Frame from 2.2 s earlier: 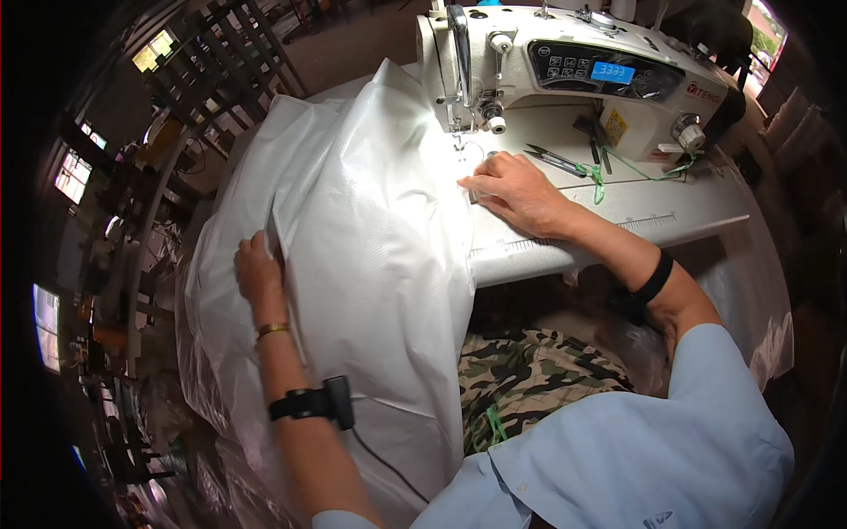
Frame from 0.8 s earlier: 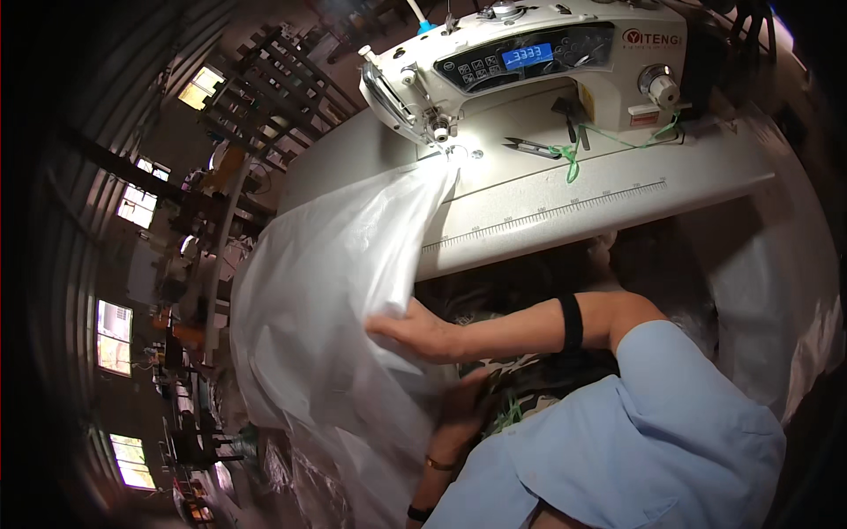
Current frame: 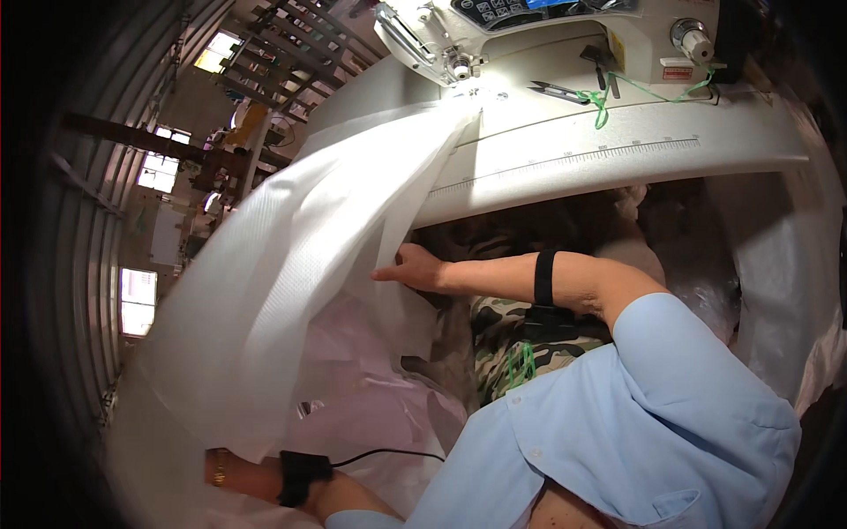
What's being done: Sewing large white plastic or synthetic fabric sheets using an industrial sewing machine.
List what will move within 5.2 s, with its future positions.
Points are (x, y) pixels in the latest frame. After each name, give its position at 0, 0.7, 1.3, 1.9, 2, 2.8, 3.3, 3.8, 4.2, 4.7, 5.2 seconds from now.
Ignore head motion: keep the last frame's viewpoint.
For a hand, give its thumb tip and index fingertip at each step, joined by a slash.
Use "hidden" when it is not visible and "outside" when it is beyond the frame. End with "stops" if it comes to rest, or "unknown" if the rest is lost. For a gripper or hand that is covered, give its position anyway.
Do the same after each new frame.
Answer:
large white woven plastic sheet: (271, 284) (252, 275) (254, 282) (333, 272) (348, 269) (383, 272) (383, 270) (373, 246) (387, 264) (413, 240) (406, 233)
left hand: (210, 389)/(206, 380) (119, 394)/(119, 406) (119, 390)/(121, 407) (204, 363)/(194, 385) (261, 365)/(245, 371) (453, 266)/(434, 252) (443, 288)/(438, 277) (416, 256)/(412, 260) (467, 277)/(467, 283) (462, 282)/(469, 286) (444, 267)/(443, 271)
right hand: (378, 271)/(385, 259) (391, 265)/(404, 261) (407, 257)/(418, 257) (499, 292)/(487, 297) (499, 295)/(488, 300) (581, 253)/(595, 255) (495, 267)/(495, 256) (458, 276)/(458, 282) (483, 314)/(495, 312) (481, 335)/(485, 330) (562, 234)/(572, 231)

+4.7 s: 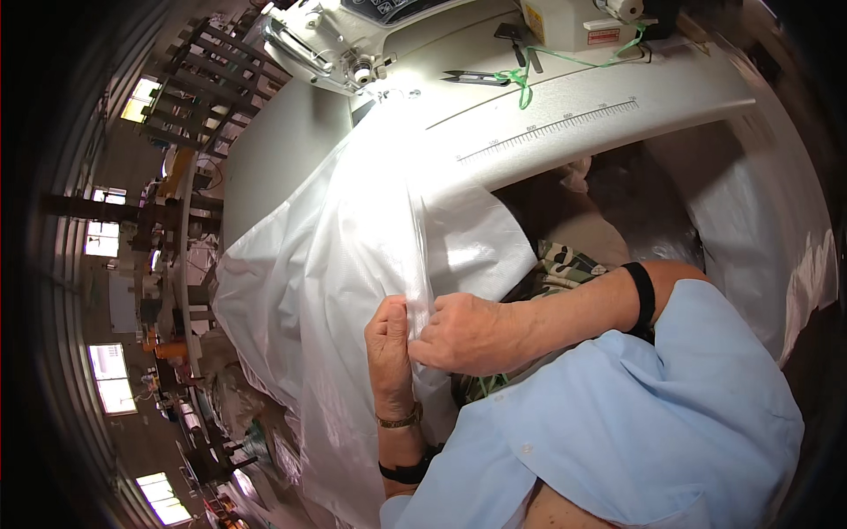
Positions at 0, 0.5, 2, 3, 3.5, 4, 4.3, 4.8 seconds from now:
large white woven plastic sheet: (344, 271) (336, 265) (323, 257) (293, 255) (291, 257) (293, 261) (303, 260) (301, 261)
left hand: (406, 304)/(414, 306) (381, 296)/(382, 299) (429, 303)/(430, 301) (349, 136)/(350, 136) (369, 130)/(363, 119) (396, 135)/(389, 141) (395, 137)/(396, 137) (396, 133)/(404, 123)
right hand: (440, 354)/(442, 349) (503, 229)/(513, 223) (433, 221)/(424, 201) (433, 221)/(428, 209) (412, 228)/(411, 216) (412, 227)/(417, 216) (407, 201)/(399, 190) (398, 108)/(397, 109)

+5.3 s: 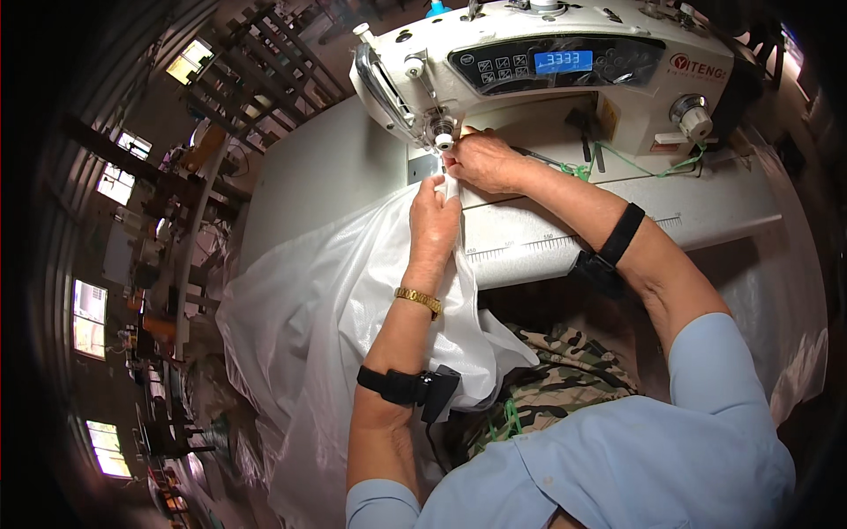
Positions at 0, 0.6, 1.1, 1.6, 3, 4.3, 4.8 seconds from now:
large white woven plastic sheet: (337, 304) (332, 308) (326, 309) (336, 316) (362, 354) (367, 362) (365, 368)
left hand: (452, 198)/(447, 185) (448, 195)/(445, 182) (452, 200)/(446, 189) (447, 193)/(445, 185) (481, 387)/(471, 377) (487, 398)/(489, 396) (469, 388)/(469, 390)
right hand: (450, 173)/(454, 169) (464, 177)/(459, 172) (461, 182)/(460, 177) (465, 175)/(469, 175) (534, 366)/(534, 362) (488, 434)/(498, 426) (548, 335)/(558, 327)

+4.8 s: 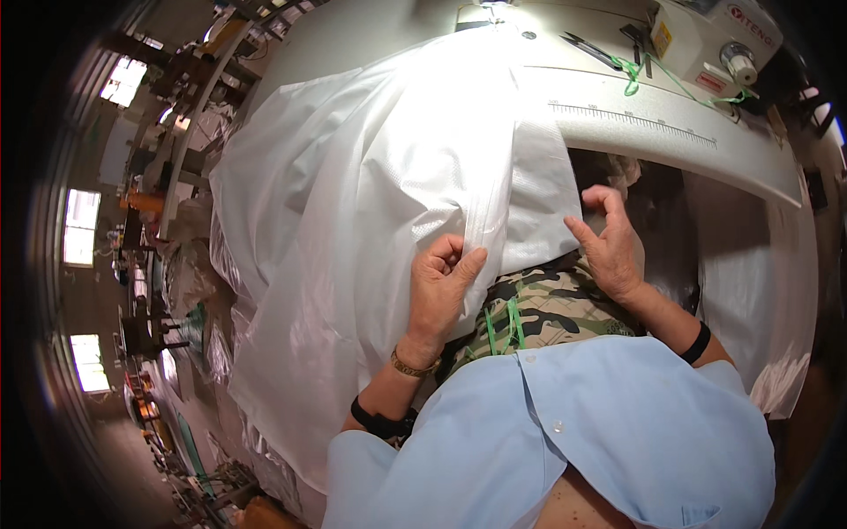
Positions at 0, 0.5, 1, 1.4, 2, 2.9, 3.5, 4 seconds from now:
large white woven plastic sheet: (364, 212) (357, 215) (364, 202) (351, 160) (338, 189) (328, 222) (326, 214) (330, 207)
left hand: (480, 249)/(478, 254) (488, 255)/(489, 252) (492, 261)/(498, 260) (385, 217)/(388, 213) (434, 265)/(438, 255) (445, 244)/(432, 230) (418, 239)/(418, 218) (424, 231)/(435, 216)
right hand: (571, 218)/(581, 213) (544, 275)/(547, 265) (503, 326)/(510, 318) (442, 203)/(449, 186) (460, 238)/(471, 227) (450, 212)/(455, 190) (462, 154)/(475, 123) (477, 120)/(485, 93)

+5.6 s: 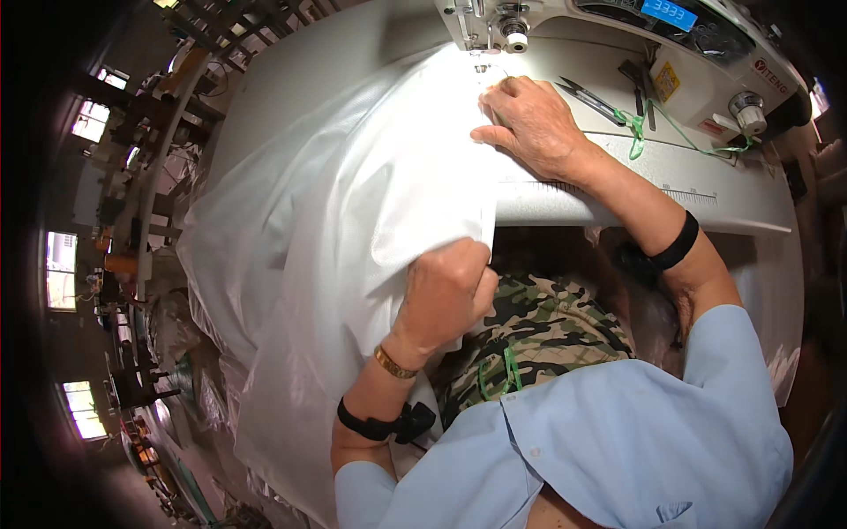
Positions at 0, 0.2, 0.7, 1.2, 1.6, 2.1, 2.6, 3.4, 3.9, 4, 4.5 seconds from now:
large white woven plastic sheet: (337, 231) (321, 218) (309, 215) (330, 254) (353, 257) (343, 246) (349, 259) (344, 275) (352, 296) (349, 301) (351, 327)
left hand: (483, 270)/(479, 272) (490, 211)/(482, 215) (470, 118)/(465, 121) (444, 342)/(419, 325) (306, 407)/(311, 398) (343, 358)/(337, 346) (361, 300)/(357, 289) (463, 363)/(449, 341) (455, 345)/(447, 330) (450, 343)/(442, 335) (466, 366)/(464, 367)
right hand: (475, 135)/(494, 116) (476, 131)/(492, 115) (489, 114)/(488, 112) (491, 110)/(496, 105) (494, 126)/(496, 130) (490, 241)/(490, 229) (577, 320)/(574, 313) (453, 416)/(450, 392) (481, 425)/(496, 404) (500, 386)/(511, 370) (573, 327)/(575, 319)

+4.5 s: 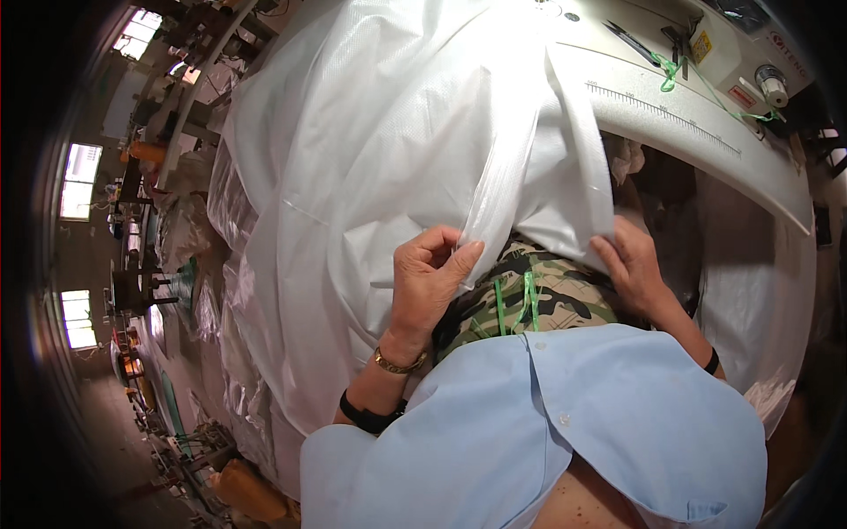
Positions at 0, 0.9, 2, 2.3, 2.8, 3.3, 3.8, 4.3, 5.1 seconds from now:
large white woven plastic sheet: (371, 185) (374, 186) (367, 165) (362, 193) (364, 205) (352, 216) (356, 203) (369, 167) (385, 98)
left hand: (478, 247)/(476, 250) (471, 262)/(474, 268) (459, 251)/(457, 251) (457, 251)/(458, 250) (465, 251)/(458, 230) (456, 239)/(453, 223) (460, 242)/(461, 223) (452, 246)/(459, 229) (487, 197)/(479, 202)
right hand: (593, 245)/(596, 239) (471, 342)/(475, 326) (497, 220)/(501, 213) (483, 207)/(480, 199) (482, 222)/(476, 209) (482, 204)/(489, 185) (495, 176)/(507, 142) (518, 105)/(527, 67) (519, 53)/(547, 46)

